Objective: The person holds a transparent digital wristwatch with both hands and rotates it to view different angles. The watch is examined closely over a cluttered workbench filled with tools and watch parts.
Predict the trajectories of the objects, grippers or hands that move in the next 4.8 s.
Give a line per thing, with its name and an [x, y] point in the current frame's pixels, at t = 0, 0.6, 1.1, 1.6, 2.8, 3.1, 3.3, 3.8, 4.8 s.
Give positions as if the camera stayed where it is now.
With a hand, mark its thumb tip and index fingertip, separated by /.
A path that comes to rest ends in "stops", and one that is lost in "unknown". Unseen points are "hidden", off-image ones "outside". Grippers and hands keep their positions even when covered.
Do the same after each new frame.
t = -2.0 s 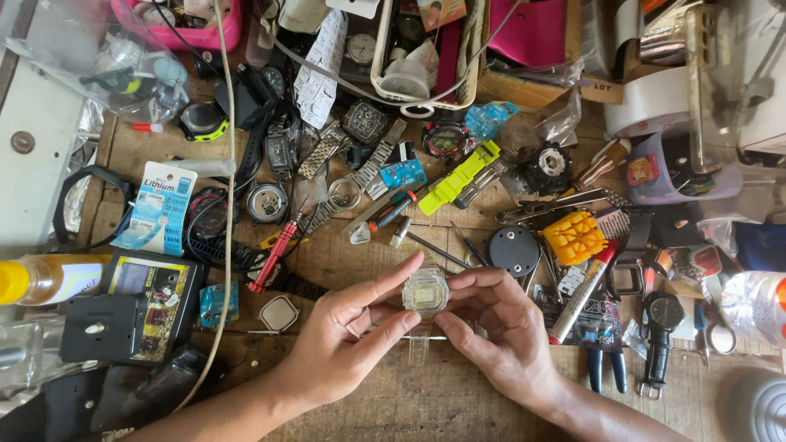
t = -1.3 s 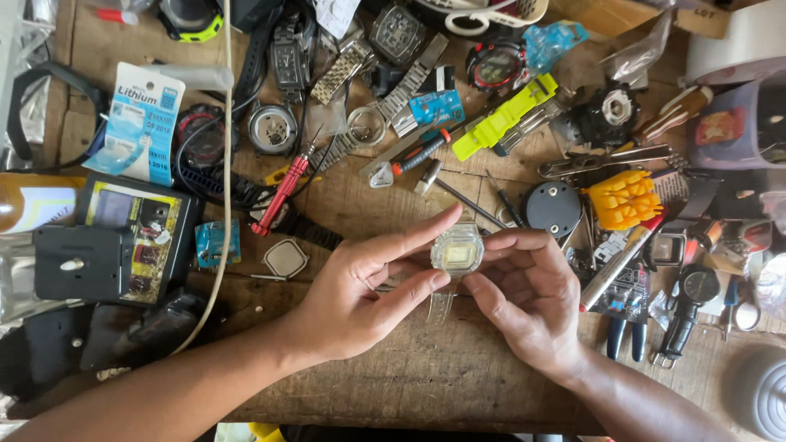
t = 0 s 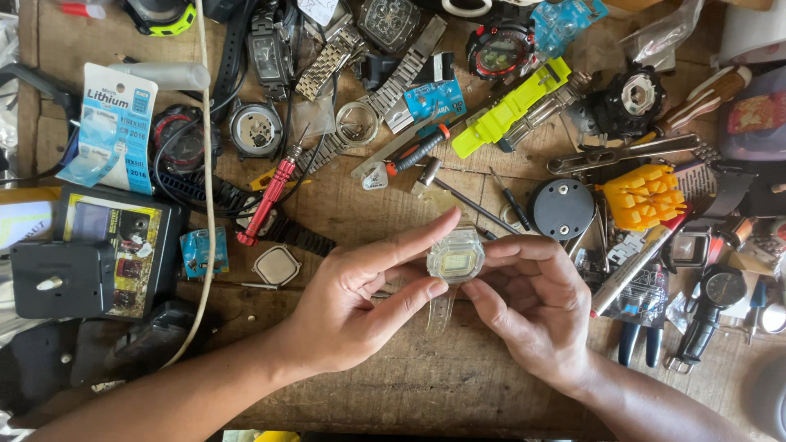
left hand: [442, 289]/[455, 215] [446, 290]/[460, 215] [446, 293]/[459, 220] [440, 293]/[449, 220] [439, 299]/[443, 227] [441, 304]/[447, 226] [439, 298]/[446, 221] [440, 298]/[448, 224] [440, 292]/[450, 215]
right hand: [473, 291]/[489, 255] [475, 293]/[494, 254] [477, 291]/[511, 254] [479, 292]/[497, 274] [481, 296]/[497, 275] [483, 299]/[498, 282] [482, 295]/[510, 253] [477, 296]/[489, 251] [475, 293]/[491, 253]

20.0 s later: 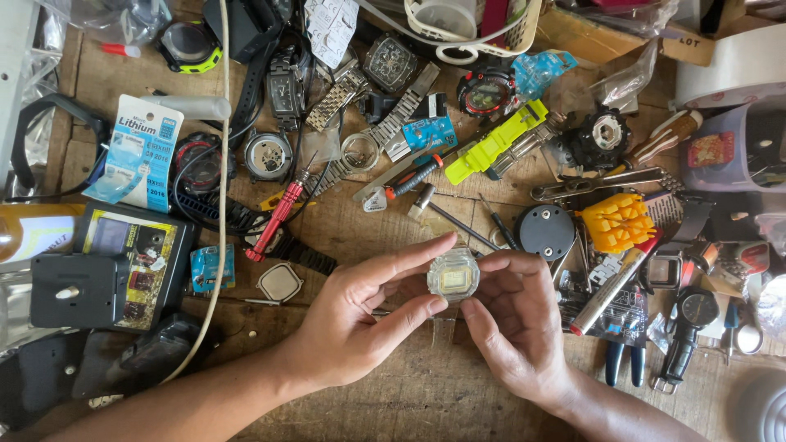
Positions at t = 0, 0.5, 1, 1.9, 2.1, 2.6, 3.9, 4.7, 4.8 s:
right hand: [471, 306]/[483, 272] [472, 307]/[483, 272] [471, 306]/[482, 270] [470, 303]/[488, 271] [471, 302]/[485, 279] [469, 297]/[479, 282] [470, 300]/[488, 255] [465, 301]/[477, 263] [464, 302]/[476, 263]

